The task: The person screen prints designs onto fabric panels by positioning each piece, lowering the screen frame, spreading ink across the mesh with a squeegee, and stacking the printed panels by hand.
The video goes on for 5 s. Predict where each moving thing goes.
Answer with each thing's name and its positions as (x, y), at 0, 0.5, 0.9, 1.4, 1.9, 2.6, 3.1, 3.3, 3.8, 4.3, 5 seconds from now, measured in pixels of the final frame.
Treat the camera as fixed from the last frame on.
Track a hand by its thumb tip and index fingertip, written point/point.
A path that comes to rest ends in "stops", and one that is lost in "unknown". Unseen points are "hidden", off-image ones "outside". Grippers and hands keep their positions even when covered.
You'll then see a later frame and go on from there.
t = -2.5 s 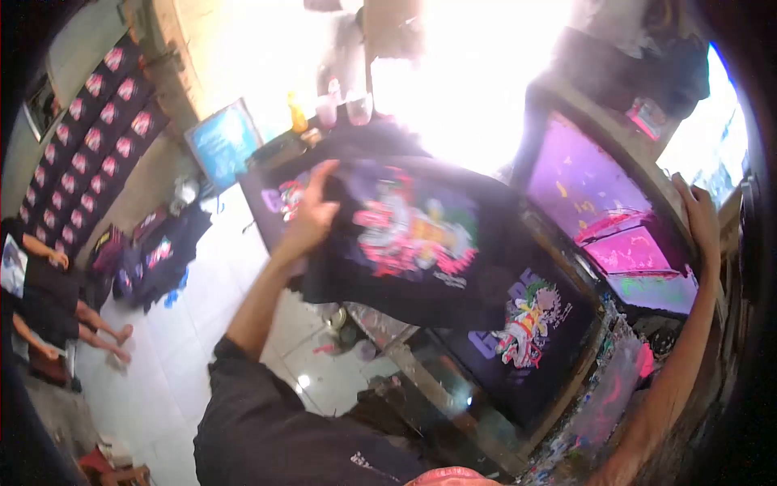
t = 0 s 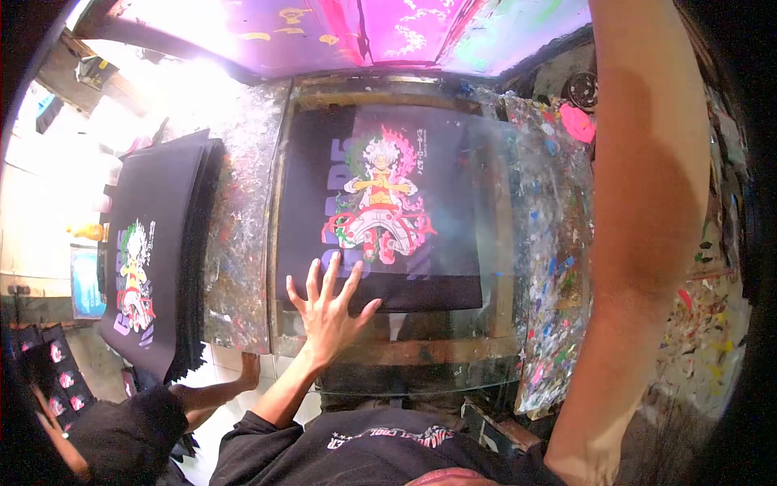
wooden screen printing frame: hidden hidden hidden (369, 223) (355, 212) (352, 204) (361, 222) (346, 216) (355, 204) (366, 221) (313, 69)
small squeegee: hidden hidden hidden (375, 271) (374, 179) (366, 107) (387, 277) (392, 289) (386, 108) (382, 297) hidden
clear plastic alignment sheet: (431, 194) (431, 194) (484, 190) (554, 186) stops

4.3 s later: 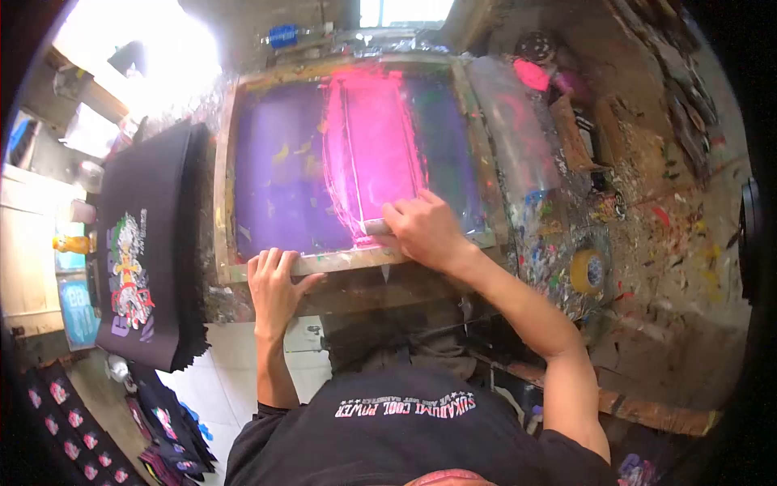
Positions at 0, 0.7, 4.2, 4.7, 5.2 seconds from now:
wooden screen printing frame: (354, 164) (330, 13) hidden hidden hidden
black printed fabric panel: hidden (358, 159) (144, 249) stops
black printed fabric panel: (143, 249) (143, 249) hidden hidden (353, 160)
left hand: (322, 277)/(295, 257) (343, 247)/(346, 226) unknown
right hand: (378, 232)/(394, 218) outside unknown

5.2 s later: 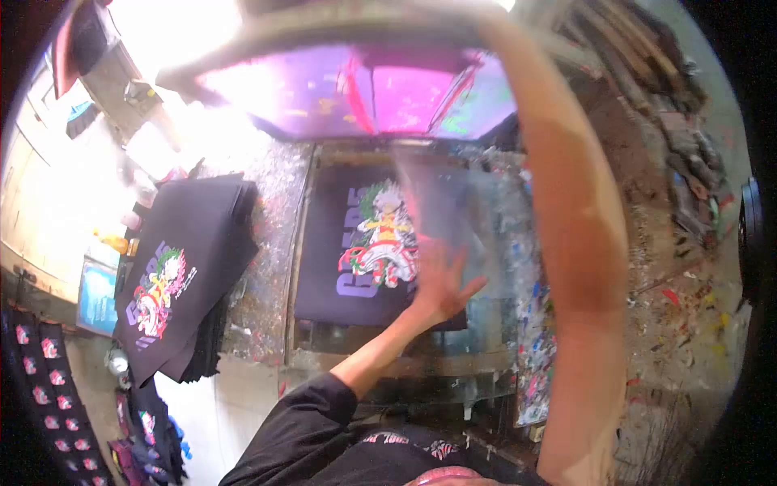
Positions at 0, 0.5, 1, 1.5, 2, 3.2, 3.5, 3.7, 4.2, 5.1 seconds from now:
wooden screen printing frame: hidden (377, 236) (366, 245) (360, 236) (363, 243) (360, 243) (360, 239) (367, 238) (376, 244) (338, 185)
small squeegee: hidden (384, 264) (390, 224) (393, 174) (401, 226) (390, 184) (388, 193) (390, 159) (388, 300) (386, 115)
clear plastic alignment sheet: (487, 231) (551, 224) stops

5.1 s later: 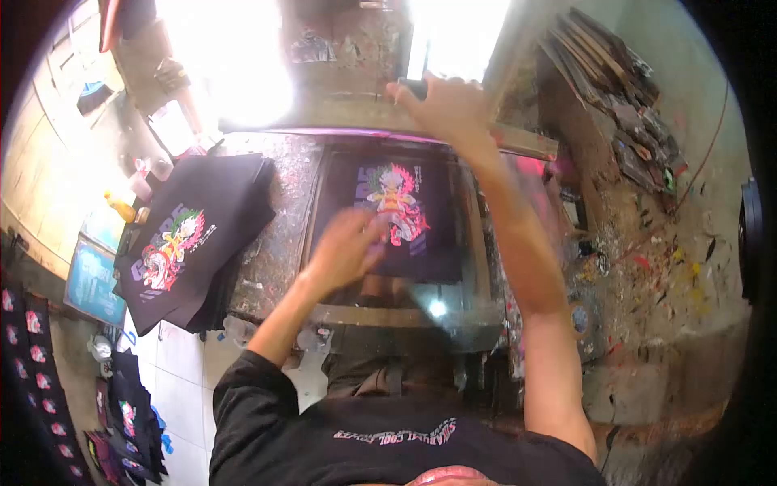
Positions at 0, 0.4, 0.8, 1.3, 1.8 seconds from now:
wooden screen printing frame: (376, 131) (396, 70) (410, 57) (402, 53) (397, 72)
black printed fabric panel: (391, 216) (347, 213) (342, 205) (189, 221) (249, 188)
black printed fabric panel: hidden (202, 304) (202, 304) (202, 304) (357, 211)
left hand: (377, 253)/(386, 219) (290, 253)/(292, 238) (298, 236)/(278, 238) (93, 239)/(78, 225) (424, 183)/(422, 162)
right hand: (392, 92)/(428, 89) (427, 8)/(447, 10) outside outside (393, 6)/(387, 1)

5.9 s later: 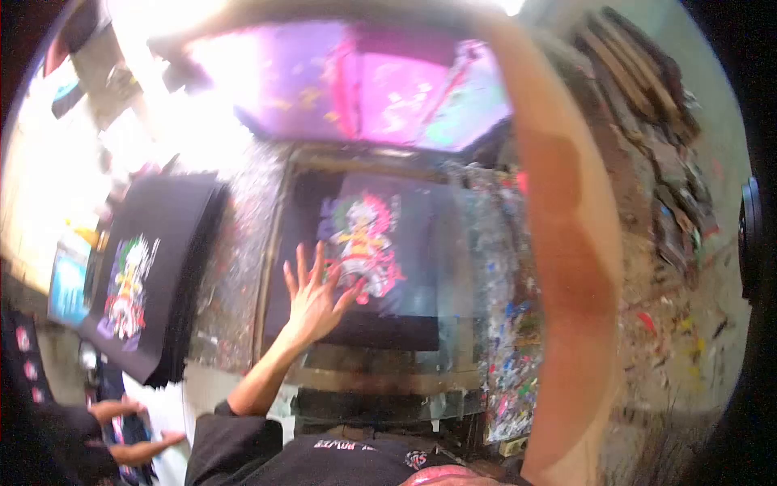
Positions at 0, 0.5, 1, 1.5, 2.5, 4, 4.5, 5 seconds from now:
wooden screen printing frame: (358, 83) (368, 86) (369, 260) (337, 255) (343, 253) (337, 94) (337, 90) (314, 95)
small squeegee: hidden hidden (355, 287) (361, 232) (359, 280) hidden hidden hidden
clear plastic alignment sheet: (407, 249) (426, 233) (515, 251) stops
black printed fabric panel: (358, 258) (354, 260) (354, 260) hidden hidden (321, 270) (162, 257) (123, 280)
left hand: (359, 295)/(341, 269) (444, 307)/(434, 277) (265, 314)/(252, 285) (308, 354)/(286, 333) (306, 352)/(286, 330) (251, 344)/(253, 324) (88, 290)/(71, 256) (86, 349)/(68, 345)
right hand: outside outside (341, 292)/(375, 261) (359, 235)/(366, 230) (349, 282)/(373, 273) outside outside outside

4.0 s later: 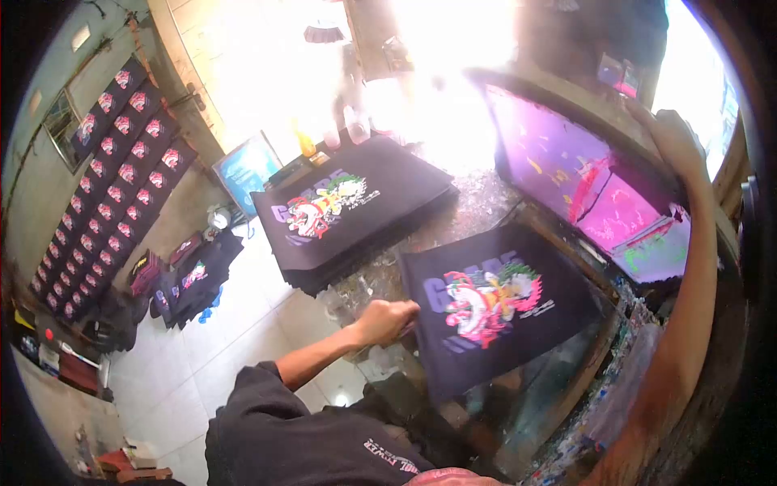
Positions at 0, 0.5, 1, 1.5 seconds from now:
wooden screen printing frame: (589, 182) (584, 177) (571, 173) (597, 180)
black printed fabric panel: (495, 304) (384, 206) (325, 196) (328, 192)
left hand: (403, 315)/(417, 303) (304, 178)/(307, 146) (251, 211)/(237, 196) (363, 223)/(363, 220)
right hand: (631, 101)/(654, 130) (646, 109)/(657, 129) (628, 101)/(639, 123) (647, 115)/(658, 119)

